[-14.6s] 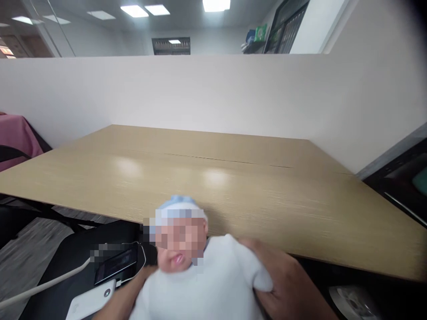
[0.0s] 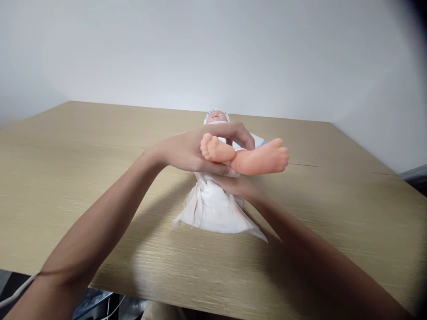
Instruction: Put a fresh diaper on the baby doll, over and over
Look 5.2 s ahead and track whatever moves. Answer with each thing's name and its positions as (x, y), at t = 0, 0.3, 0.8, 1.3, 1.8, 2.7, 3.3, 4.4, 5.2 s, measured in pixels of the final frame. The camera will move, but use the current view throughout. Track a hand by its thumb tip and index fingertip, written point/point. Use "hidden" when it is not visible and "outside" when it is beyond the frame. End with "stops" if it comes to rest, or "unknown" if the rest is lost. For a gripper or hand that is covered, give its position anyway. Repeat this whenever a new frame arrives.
baby doll in white outfit: (220, 142) (219, 148) (218, 154) (218, 154) (217, 165) (215, 169) stops
white disposable diaper: hidden (217, 205) (217, 205) (217, 205) (217, 219) (216, 174) (215, 181) (216, 177) (212, 176)
left hand: (233, 170)/(249, 152) (231, 191)/(248, 181) (185, 209)/(202, 202) (184, 212)/(206, 201) (187, 236)/(199, 232) (208, 142)/(195, 156) (246, 174)/(240, 163) (242, 174)/(240, 158) (179, 176)/(169, 177)

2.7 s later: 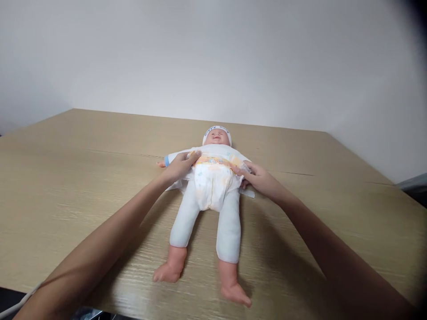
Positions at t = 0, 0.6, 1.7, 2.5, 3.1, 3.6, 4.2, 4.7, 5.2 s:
black smartphone: hidden hidden hidden hidden hidden hidden outside (73, 319) (78, 312)
left hand: (205, 151)/(193, 165) (243, 183)/(237, 172) (239, 184)/(237, 167) (177, 184)/(167, 185) (184, 162)/(172, 172) (202, 149)/(198, 166) outside (97, 302)/(81, 316) (71, 309)/outside
right hand: (234, 168)/(234, 173) (244, 191)/(254, 198) (236, 173)/(232, 168) (199, 165)/(195, 153) (196, 169)/(193, 177) (205, 157)/(211, 168) (207, 163)/(209, 154) stops

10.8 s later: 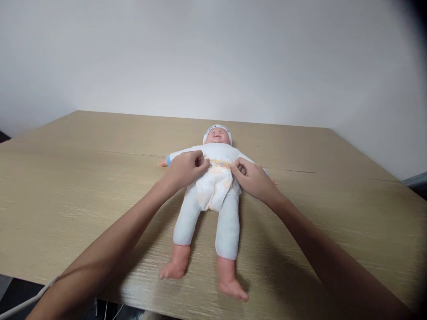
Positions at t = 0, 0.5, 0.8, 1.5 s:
left hand: (209, 161)/(197, 167) (201, 152)/(194, 165) (209, 153)/(204, 167) (206, 216)/(197, 215)
right hand: (230, 165)/(236, 174) (240, 165)/(245, 172) (228, 163)/(235, 171) (225, 220)/(221, 220)

